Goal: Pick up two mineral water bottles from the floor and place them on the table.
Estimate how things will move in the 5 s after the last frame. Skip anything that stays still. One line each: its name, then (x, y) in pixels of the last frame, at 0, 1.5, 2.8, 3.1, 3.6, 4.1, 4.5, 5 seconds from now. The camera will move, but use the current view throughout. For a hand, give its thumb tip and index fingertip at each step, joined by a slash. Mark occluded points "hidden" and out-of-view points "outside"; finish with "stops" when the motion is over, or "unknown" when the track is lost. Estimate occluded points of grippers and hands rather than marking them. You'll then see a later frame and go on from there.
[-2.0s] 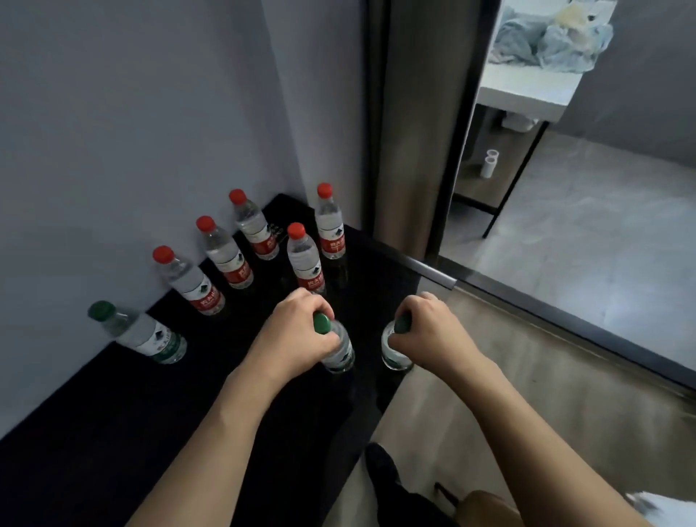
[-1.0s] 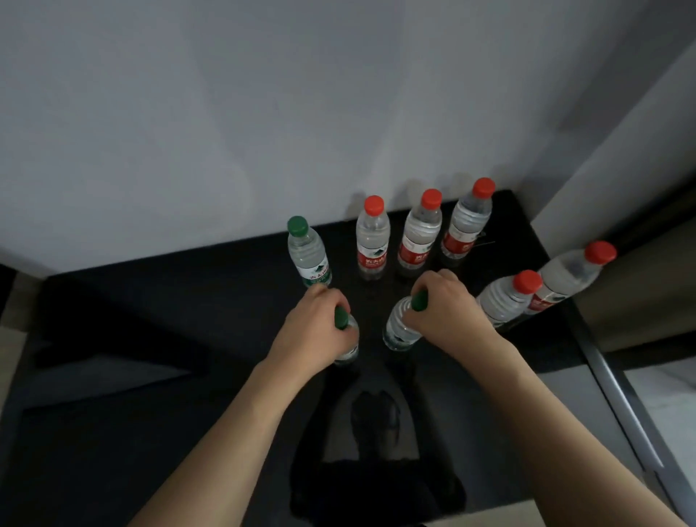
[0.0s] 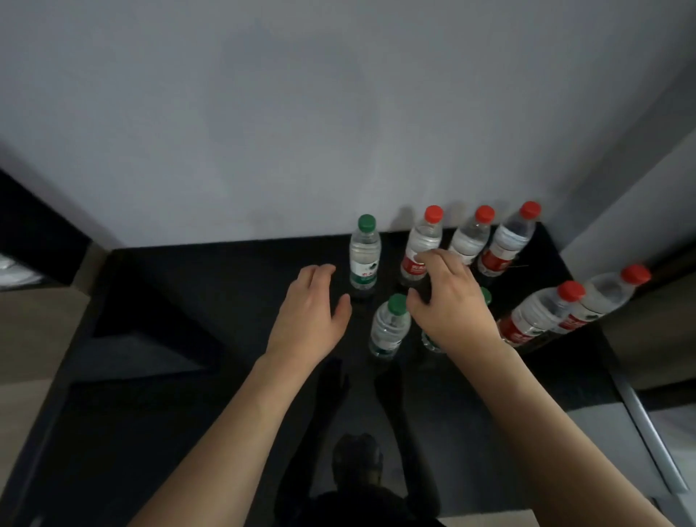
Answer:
left hand: (348, 296)/(333, 265) outside unknown
right hand: (413, 293)/(419, 258) outside outside outside outside outside outside outside

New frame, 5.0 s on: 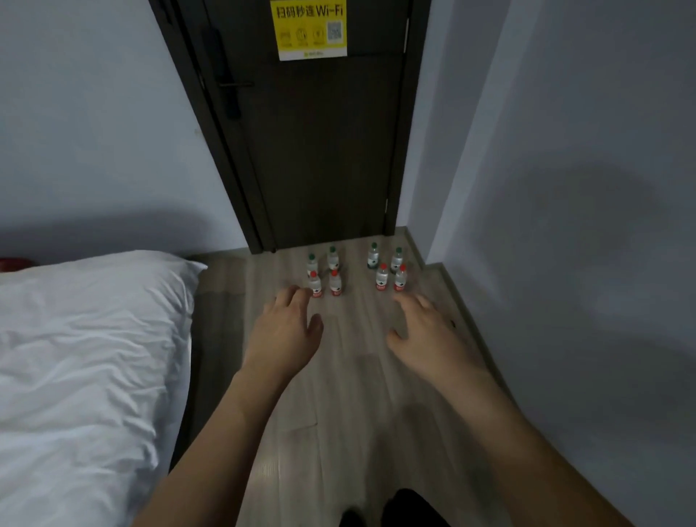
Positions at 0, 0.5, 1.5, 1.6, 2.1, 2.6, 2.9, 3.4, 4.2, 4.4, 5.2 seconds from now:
red-capped water bottle: (315, 285) (315, 285) (315, 285) (315, 285) (319, 284) (317, 285) (317, 277) (318, 181) (362, 135) (388, 131) (498, 232)
red-capped water bottle: (336, 283) (336, 283) (336, 283) (336, 283) (328, 283) (328, 286) (335, 281) (348, 182) (392, 157) (417, 165) (507, 300)
left hand: (318, 315)/(309, 291) (312, 211)/(306, 197) (310, 246)/(310, 241) (315, 260)/(315, 254) (318, 279)/(317, 272) (315, 282)/(315, 275) (317, 269)/(315, 266) (318, 167)/(311, 164) (367, 119)/(362, 111) (393, 115)/(390, 110) (519, 215)/(523, 207)
right hand: (389, 327)/(392, 290) (349, 213)/(351, 194) (329, 244)/(330, 240) (329, 259)/(330, 253) (325, 278)/(328, 268) (322, 278)/(324, 273) (334, 268)/(339, 267) (347, 166)/(351, 164) (396, 134)/(401, 132) (422, 142)/(426, 139) (527, 275)/(541, 279)

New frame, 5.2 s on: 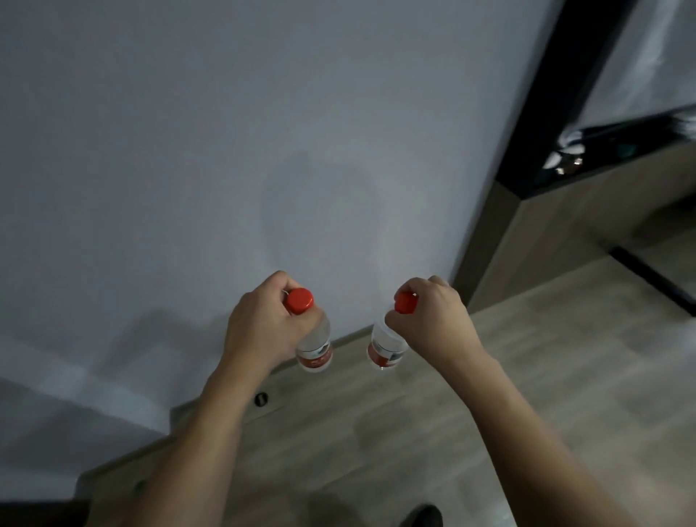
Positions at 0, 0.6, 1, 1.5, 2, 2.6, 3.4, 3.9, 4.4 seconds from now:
red-capped water bottle: (311, 336) (640, 262) outside outside outside outside outside outside outside
red-capped water bottle: (389, 336) outside outside outside outside outside outside outside outside
left hand: (317, 309)/(300, 302) (623, 243)/(607, 232) outside outside outside outside outside outside outside
right hand: (394, 313)/(396, 301) outside outside outside outside outside outside outside outside

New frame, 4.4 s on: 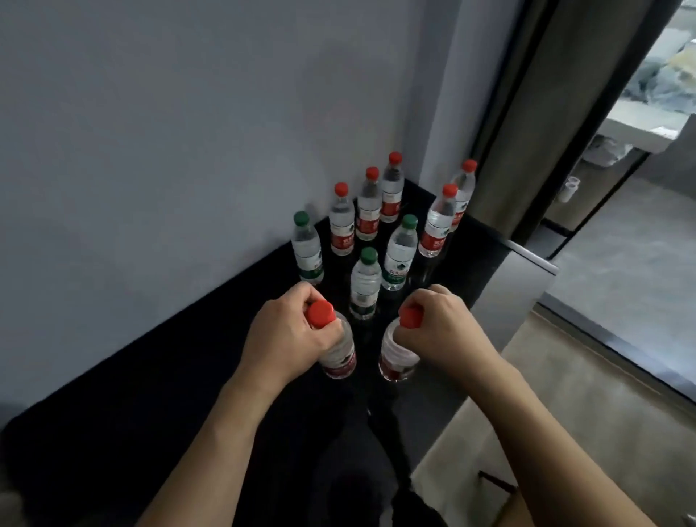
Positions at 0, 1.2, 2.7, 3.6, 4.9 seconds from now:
red-capped water bottle: (335, 343) (248, 293) hidden hidden hidden
red-capped water bottle: (400, 347) (274, 253) hidden hidden hidden
left hand: (342, 322)/(323, 316) (242, 279)/(230, 278) unknown
right hand: (397, 328)/(400, 316) (265, 236)/(262, 227) unknown

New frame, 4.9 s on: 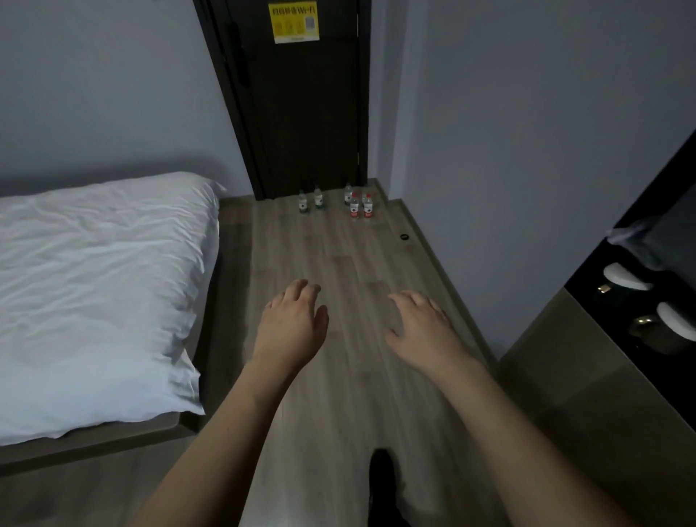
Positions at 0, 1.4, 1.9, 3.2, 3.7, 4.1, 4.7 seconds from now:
red-capped water bottle: (355, 206) (355, 206) (355, 206) (355, 206) (352, 201) (343, 148) (350, 82)
red-capped water bottle: (368, 206) (368, 206) (368, 206) (368, 206) (366, 201) (362, 151) (365, 93)
left hand: (323, 304)/(316, 285) (334, 114)/(331, 111) (336, 88)/(334, 87) (355, 176)/(354, 175) (354, 191)/(352, 190) (346, 137)/(343, 134) (351, 63)/(348, 61)
right hand: (387, 328)/(392, 292) (363, 127)/(366, 117) (360, 100)/(362, 94) (363, 179)/(367, 176) (364, 190)/(366, 190) (361, 137)/(364, 137) (363, 72)/(368, 73)

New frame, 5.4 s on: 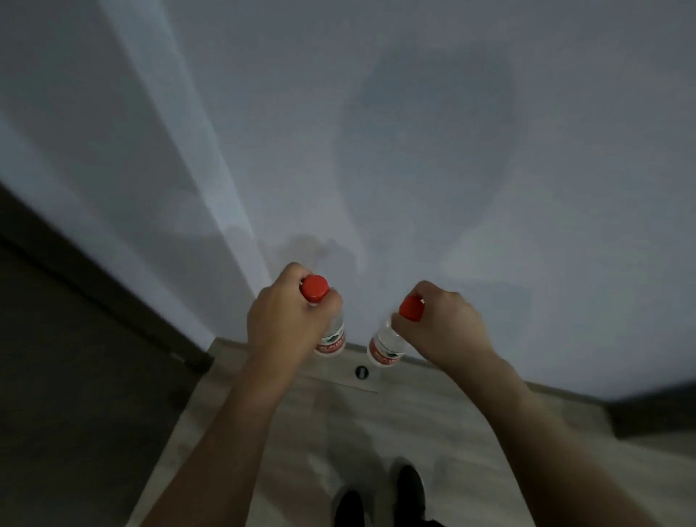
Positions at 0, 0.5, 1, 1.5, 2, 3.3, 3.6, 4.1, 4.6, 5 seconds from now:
red-capped water bottle: (328, 323) (617, 378) outside outside hidden hidden hidden hidden hidden hidden
red-capped water bottle: (391, 336) (675, 448) outside hidden hidden hidden hidden hidden hidden hidden
left hand: (331, 291)/(313, 292) (672, 365)/(639, 349) outside unknown
right hand: (397, 316)/(409, 308) outside outside unknown

